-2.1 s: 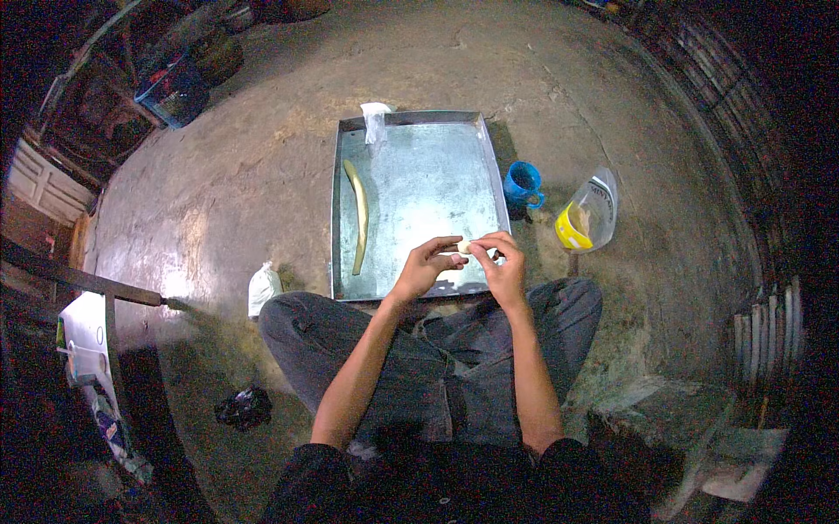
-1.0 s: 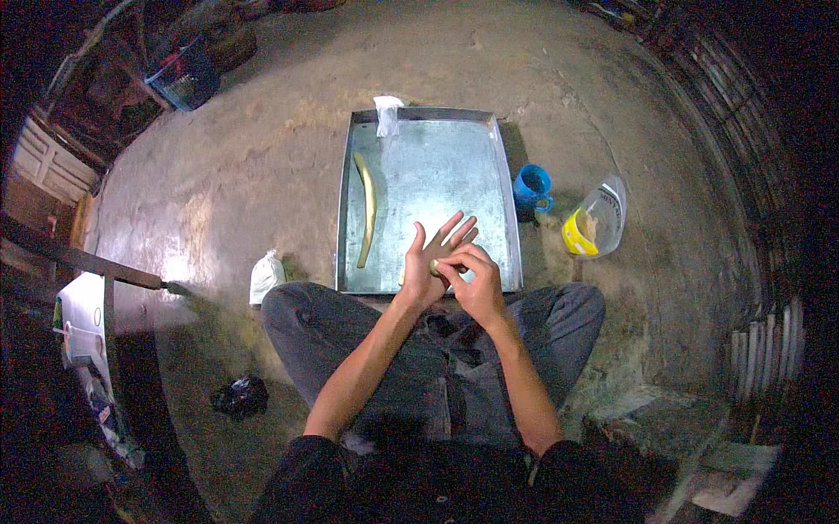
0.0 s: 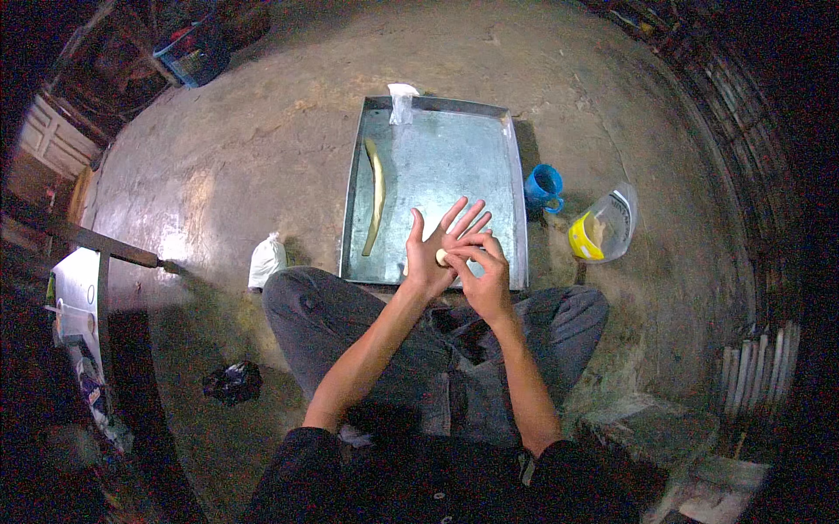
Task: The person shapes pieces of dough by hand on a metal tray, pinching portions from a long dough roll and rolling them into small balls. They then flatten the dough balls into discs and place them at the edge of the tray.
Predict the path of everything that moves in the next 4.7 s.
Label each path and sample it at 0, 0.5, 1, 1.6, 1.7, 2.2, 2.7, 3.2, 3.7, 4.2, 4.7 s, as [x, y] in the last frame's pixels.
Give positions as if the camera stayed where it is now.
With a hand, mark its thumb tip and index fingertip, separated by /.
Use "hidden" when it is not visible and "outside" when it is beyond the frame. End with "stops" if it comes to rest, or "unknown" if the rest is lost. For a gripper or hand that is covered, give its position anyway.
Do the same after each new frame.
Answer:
left hand: [409, 207]/[465, 198] [400, 213]/[454, 201] [410, 206]/[462, 199] [416, 204]/[463, 197] [412, 203]/[461, 194] [415, 205]/[464, 194] [419, 205]/[466, 195] [423, 205]/[469, 197] [428, 205]/[470, 197] unknown
right hand: [450, 256]/[454, 251] [443, 267]/[444, 259] [448, 260]/[450, 254] [447, 262]/[461, 249] [438, 269]/[455, 256] [444, 264]/[451, 258] [447, 262]/[456, 256] [450, 261]/[457, 257] [463, 257]/[467, 248] [451, 263]/[454, 252] [463, 258]/[458, 243]

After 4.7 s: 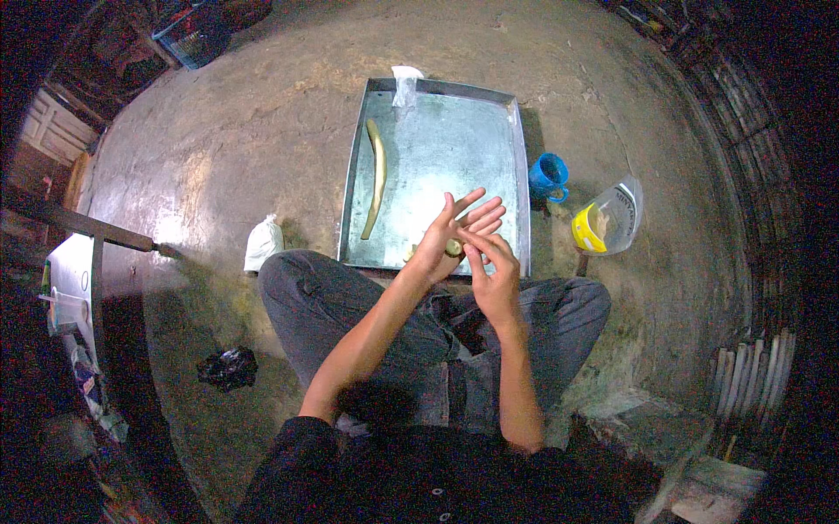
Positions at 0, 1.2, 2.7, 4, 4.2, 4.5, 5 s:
left hand: [445, 191]/[483, 189] [464, 201]/[494, 204] [456, 198]/[485, 200] [466, 206]/[496, 211] [464, 206]/[494, 209] [456, 203]/[488, 204] [459, 202]/[488, 205]
right hand: [467, 246]/[462, 230] [462, 253]/[465, 245] [464, 251]/[472, 247] [471, 254]/[471, 247] [471, 248]/[471, 242] [475, 241]/[471, 233] [469, 248]/[471, 240]

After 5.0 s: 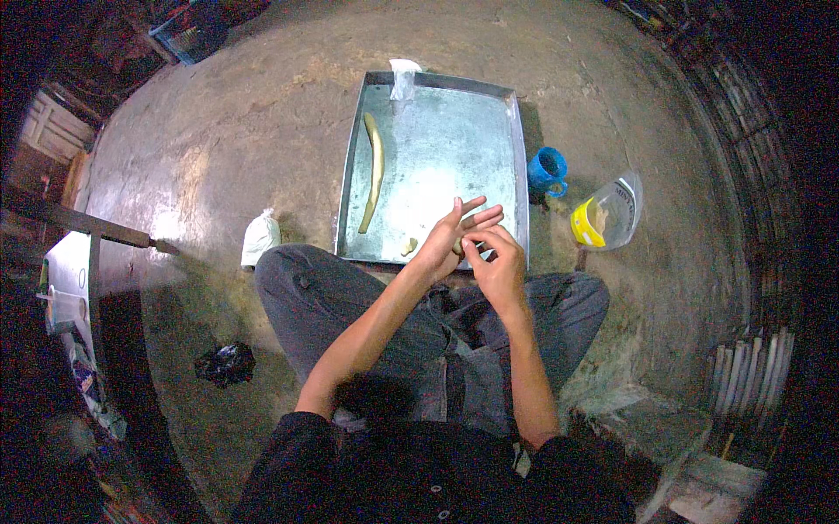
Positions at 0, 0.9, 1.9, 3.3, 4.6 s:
small pale dough ball: [459, 246] [456, 247] [487, 223] [485, 225] [486, 232]
left hand: [456, 196]/[486, 199] [451, 192]/[485, 194] [469, 203]/[479, 195] [480, 210]/[484, 200] [483, 218]/[488, 206]
right hand: [466, 242]/[468, 234] [464, 244]/[464, 232] [497, 221]/[492, 216] [497, 216]/[485, 211] [497, 223]/[489, 221]

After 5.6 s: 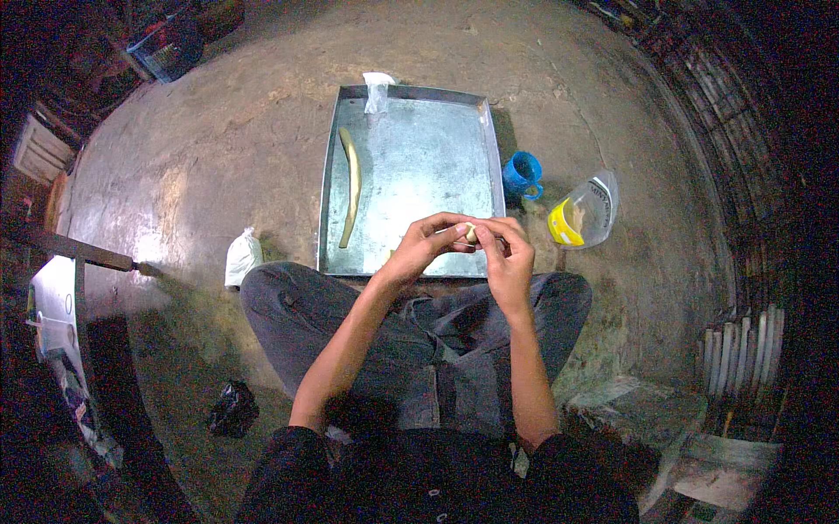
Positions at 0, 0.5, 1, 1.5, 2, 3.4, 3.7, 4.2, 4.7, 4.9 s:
small pale dough ball: [471, 234] [470, 216] [468, 219] [465, 225] [458, 225] [464, 237] [471, 235] [469, 240] [473, 238] [469, 244]
left hand: [464, 226]/[472, 222] [457, 219]/[463, 211] [458, 220]/[461, 217] [458, 225]/[463, 210] [443, 208]/[464, 194] [463, 227]/[462, 229] [464, 231]/[463, 223] [462, 232]/[461, 229] [465, 241]/[465, 227] [462, 244]/[459, 234]
right hand: [482, 229]/[478, 222] [469, 228]/[473, 214] [469, 225]/[469, 217] [476, 226]/[467, 221] [464, 233]/[464, 220] [478, 238]/[469, 228] [485, 239]/[479, 228] stops

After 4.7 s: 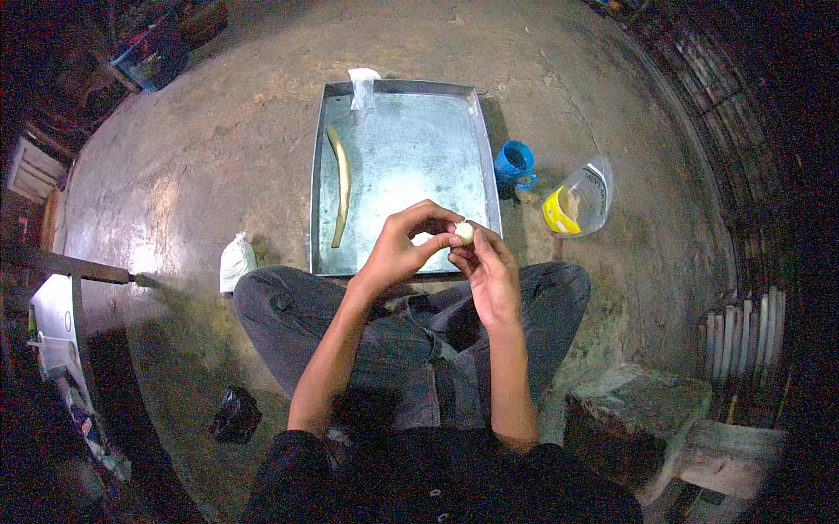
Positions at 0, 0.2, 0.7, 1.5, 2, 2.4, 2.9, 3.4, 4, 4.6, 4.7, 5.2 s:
right hand: [480, 234]/[465, 226] [476, 238]/[460, 231] [468, 240]/[455, 229] [465, 242]/[468, 223] [462, 247]/[466, 228] unknown

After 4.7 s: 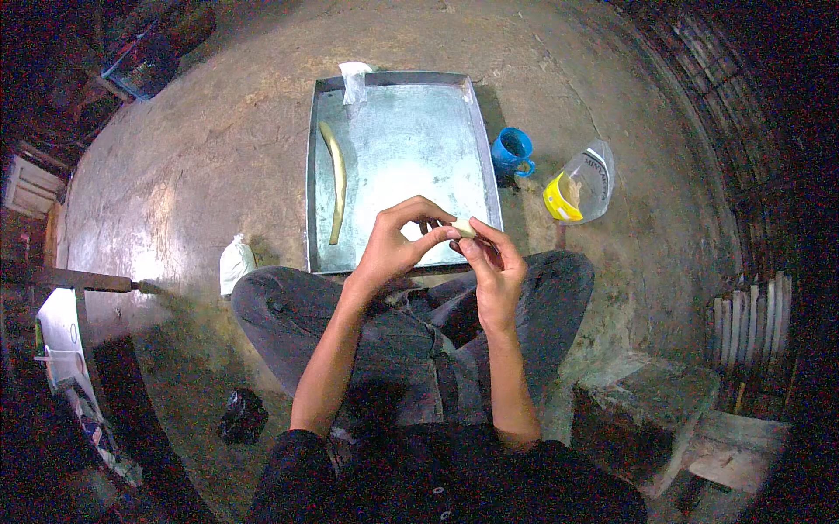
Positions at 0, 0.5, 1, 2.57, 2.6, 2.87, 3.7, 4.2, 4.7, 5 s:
small pale dough ball: [463, 229] [465, 230] [466, 231] [467, 237] [467, 237] [467, 236] [470, 234] [446, 242] [419, 251] [420, 247]
left hand: [454, 232]/[450, 221] [446, 223]/[443, 217] [452, 233]/[451, 226] [458, 233]/[459, 224] [458, 234]/[459, 223] [454, 228]/[455, 217] [457, 230]/[463, 225] [405, 192]/[437, 182] [398, 187]/[441, 179] [394, 187]/[440, 177]
right hand: [464, 242]/[470, 221] [466, 243]/[471, 225] [469, 244]/[476, 220] [462, 249]/[468, 225] [462, 249]/[469, 225] [462, 251]/[470, 225] [476, 241]/[474, 223] [442, 247]/[448, 232] [424, 257]/[422, 240] [427, 253]/[426, 240]

